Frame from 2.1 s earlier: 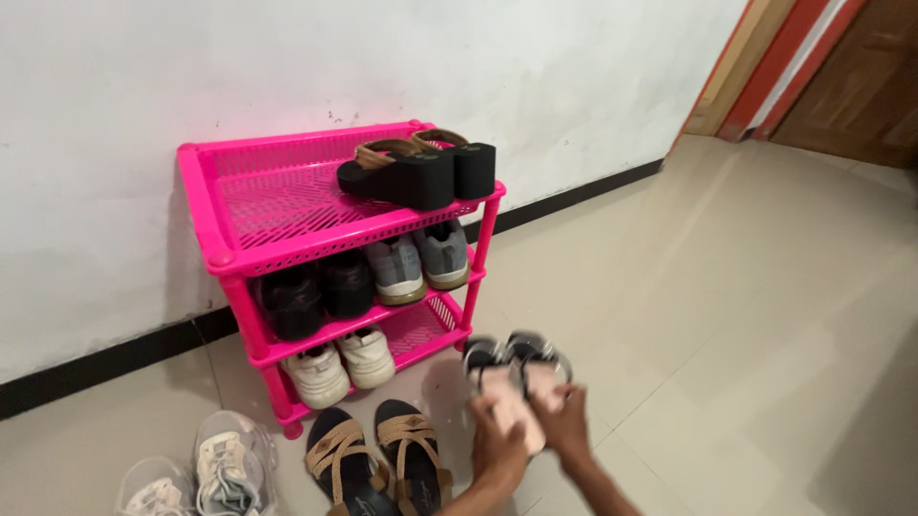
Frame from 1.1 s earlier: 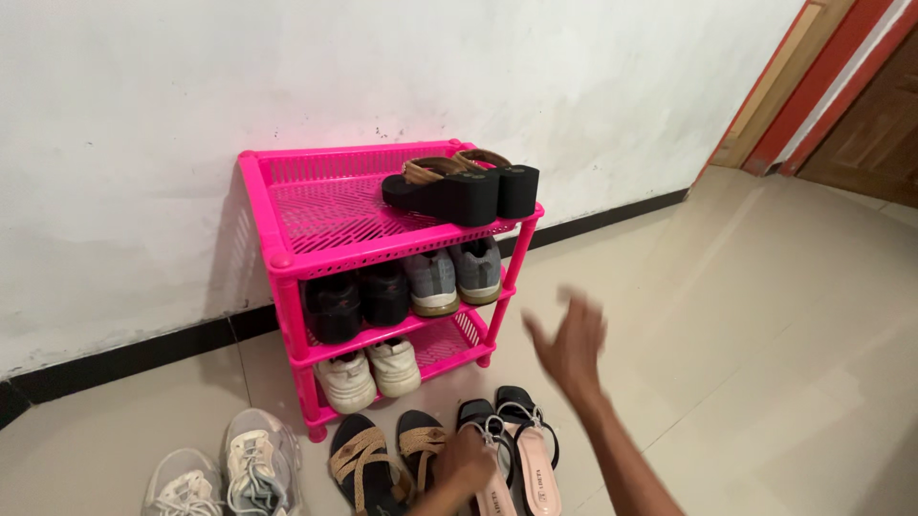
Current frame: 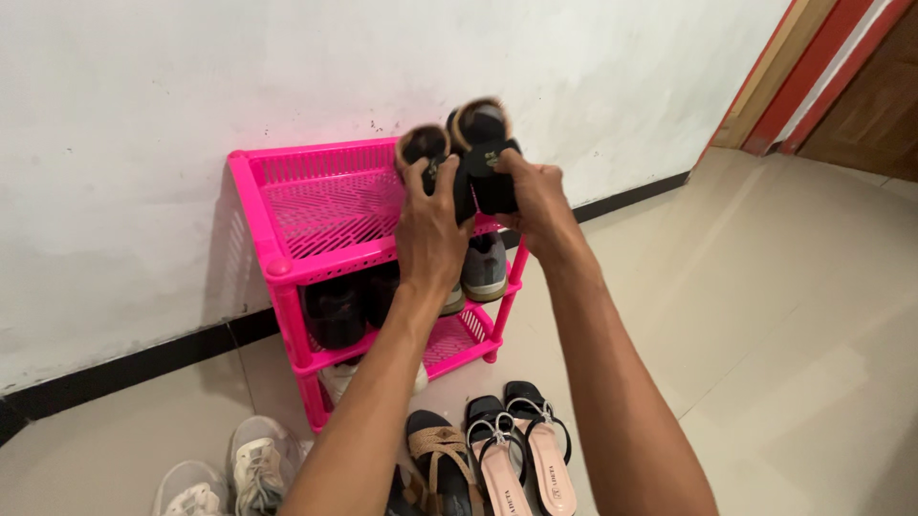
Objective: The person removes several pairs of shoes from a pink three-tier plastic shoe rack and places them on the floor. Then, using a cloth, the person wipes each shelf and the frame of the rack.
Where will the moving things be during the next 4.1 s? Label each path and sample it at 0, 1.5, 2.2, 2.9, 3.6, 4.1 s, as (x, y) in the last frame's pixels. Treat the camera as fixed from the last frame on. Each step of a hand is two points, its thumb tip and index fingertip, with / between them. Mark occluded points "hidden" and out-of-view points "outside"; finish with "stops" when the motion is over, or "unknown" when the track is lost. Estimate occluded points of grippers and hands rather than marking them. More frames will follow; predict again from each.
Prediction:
black wedge flip-flop with tan strap: (432, 165) (476, 453) (451, 466) stops
black wedge flip-flop with tan strap: (485, 151) (534, 457) (525, 461) stops
gray sneaker: (452, 295) (452, 295) (452, 295) (436, 280) (418, 278) (445, 291)
gray sneaker: (485, 267) (485, 267) (485, 267) (467, 275) (497, 296) (496, 293)
left hand: (476, 217)/(453, 154) (514, 510)/(515, 494) (415, 368)/(390, 324) (446, 304)/(422, 248) (468, 297)/(457, 270) (464, 310)/(437, 261)
right hand: (501, 158)/(498, 177) (562, 514)/(552, 474) (477, 354)/(481, 317) (469, 290)/(476, 262) (501, 326)/(514, 292) (511, 323)/(522, 297)

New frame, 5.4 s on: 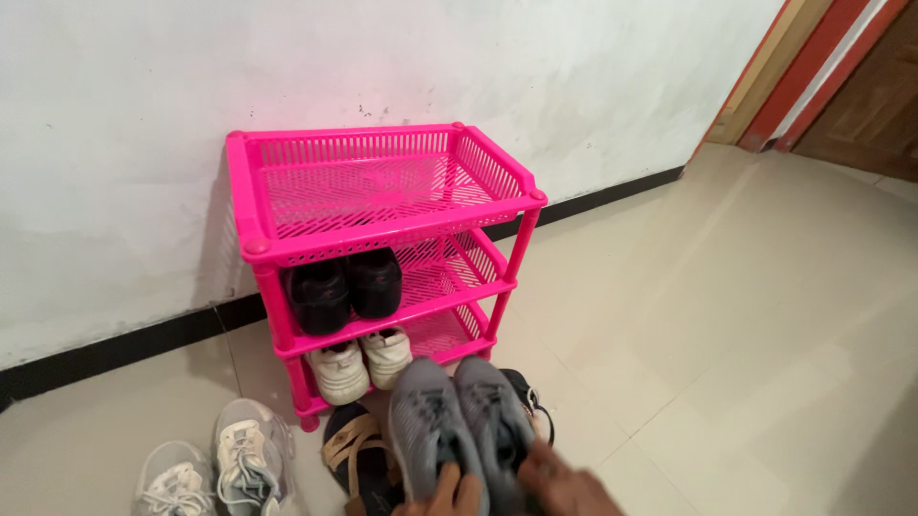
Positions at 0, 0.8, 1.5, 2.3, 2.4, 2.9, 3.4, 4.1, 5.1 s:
gray sneaker: (432, 433) (408, 447) (387, 455) stops
gray sneaker: (496, 426) (493, 426) (461, 438) stops
black sneaker with red insole: (317, 295) (317, 295) (317, 295) (315, 277) (330, 282) (358, 376) (347, 466) (340, 476) (341, 480)
black sneaker with red insole: (373, 282) (373, 282) (373, 282) (387, 273) (401, 279) (433, 335) (409, 446) (440, 439) (439, 456)
left hand: (475, 499)/(456, 472) (439, 503)/(429, 490) (372, 354)/(345, 303) (365, 302)/(342, 282) (379, 322)/(356, 304) (422, 452)/(401, 413) (392, 509)/(388, 500) (407, 512)/(386, 500) (311, 362)/(292, 354)
right hand: (530, 492)/(528, 477) (523, 495)/(518, 487) (400, 350)/(411, 293) (375, 281)/(401, 258) (390, 295)/(417, 276) (449, 383)/(467, 332) (441, 515)/(438, 460) (454, 515)/(464, 479) (507, 261)/(530, 238)

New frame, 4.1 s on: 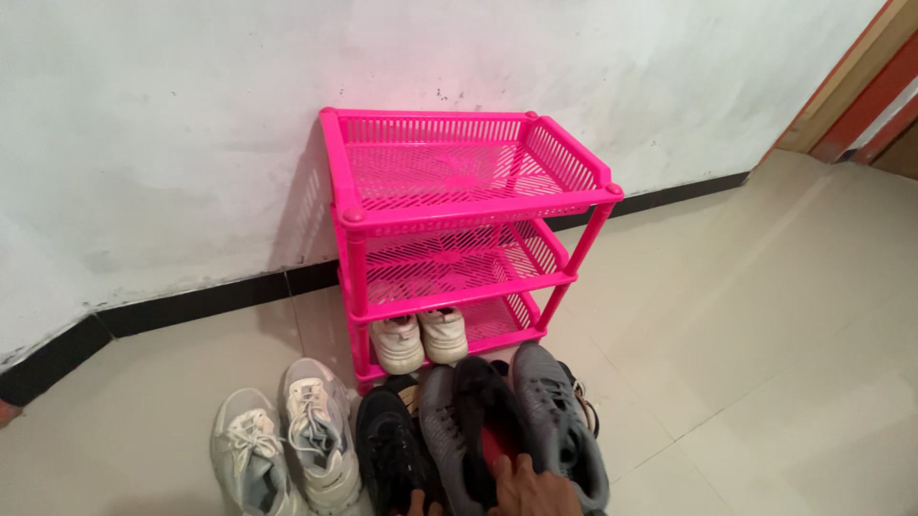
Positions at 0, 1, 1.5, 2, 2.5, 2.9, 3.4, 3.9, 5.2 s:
pair of small white sneakers: (420, 338) (420, 338) (420, 338) (409, 337) (427, 340) (468, 339) (535, 344) (644, 380) (611, 387)
left hand: (460, 493)/(441, 479) (382, 339)/(364, 330) (388, 347)/(364, 337) (383, 341)/(367, 335) (381, 341)/(368, 344) (382, 341)/(367, 348) (382, 349)/(371, 356) (517, 336)/(513, 318) (548, 358)/(543, 340)
right hand: (503, 504)/(515, 471) (576, 261)/(599, 240) (519, 298)/(528, 286) (417, 362)/(412, 314) (446, 362)/(436, 316) (477, 355)/(475, 315) (560, 359)/(555, 314) (655, 407)/(664, 378) outside

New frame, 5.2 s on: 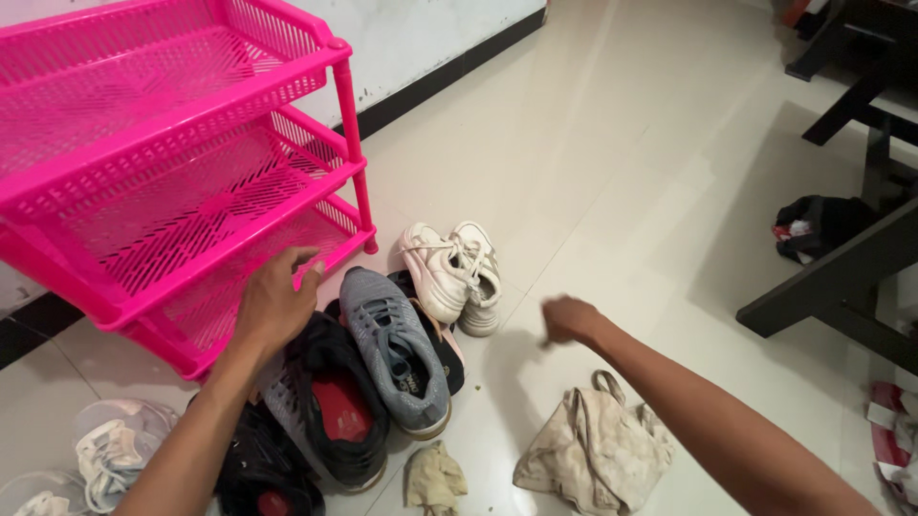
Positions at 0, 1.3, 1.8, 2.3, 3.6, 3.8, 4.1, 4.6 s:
small pale yellow cloth: (435, 479) (219, 72) outside (142, 38) outside outside (183, 24) outside
left hand: (317, 264)/(312, 248) outside outside outside outside outside outside outside
right hand: (543, 346)/(555, 326) (273, 82)/(273, 68) (45, 140)/(23, 101) (170, 47)/(182, 40) outside (39, 142)/(12, 110) (202, 55)/(193, 27) (30, 158)/outside

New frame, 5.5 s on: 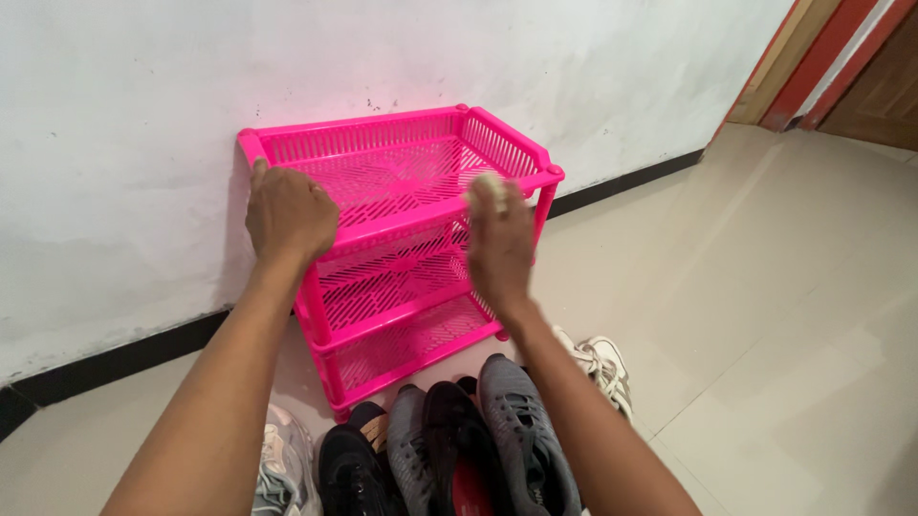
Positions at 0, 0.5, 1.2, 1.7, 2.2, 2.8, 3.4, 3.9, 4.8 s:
small pale yellow cloth: (491, 191) (432, 208) (424, 208) (447, 192) (314, 155) (224, 136) (304, 176) (432, 163) (482, 162)
pink three-tier plastic shoe rack: (404, 249) (405, 250) (406, 250) (406, 244) (408, 230) (405, 219) stops
left hand: (316, 188)/(312, 198) (304, 198)/(279, 168) (301, 202)/(243, 168) (294, 203)/(246, 184) (300, 215)/(248, 185) (305, 226)/(252, 193) (307, 247)/(266, 207) (314, 250)/(283, 218) (312, 246)/(274, 213)
right hand: (474, 204)/(475, 183) (429, 227)/(421, 201) (406, 227)/(403, 206) (431, 210)/(431, 194) (314, 166)/(312, 148) (223, 140)/(229, 121) (297, 173)/(304, 168) (422, 161)/(433, 157) (471, 157)/(475, 157)

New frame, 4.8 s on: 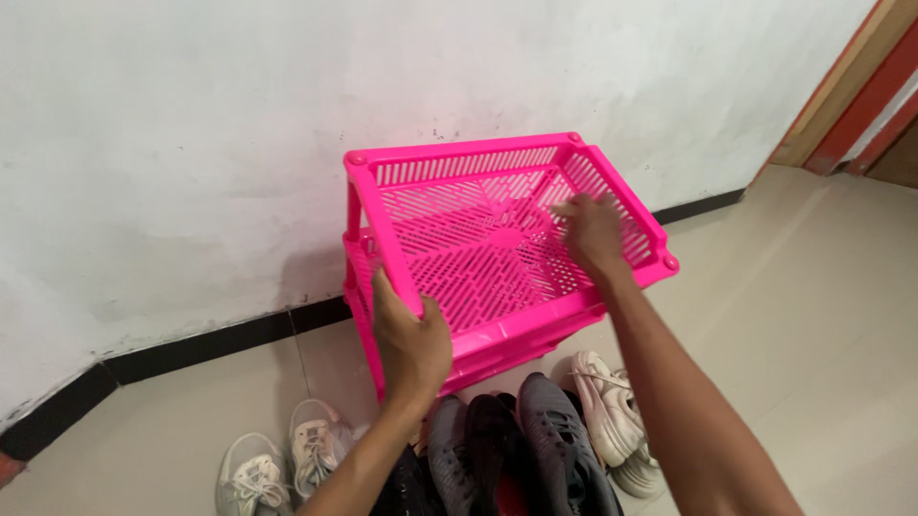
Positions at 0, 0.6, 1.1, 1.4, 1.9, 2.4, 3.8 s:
small pale yellow cloth: (568, 216) (567, 225) (510, 337) (485, 342) (522, 339) (416, 390) (402, 352)
pink three-tier plastic shoe rack: (496, 267) (487, 277) (481, 293) (490, 289) stops
left hand: (425, 297)/(391, 260) (411, 267)/(383, 239) (398, 257)/(375, 240) (378, 277)/(388, 280) (411, 393)/(399, 334) (404, 393)/(390, 334) (412, 396)/(399, 347)
right hand: (559, 211)/(561, 210) (565, 232)/(572, 210) (517, 339)/(520, 320) (486, 342)/(482, 332) (519, 339)/(518, 327) (423, 382)/(426, 358) (404, 346)/(407, 336)

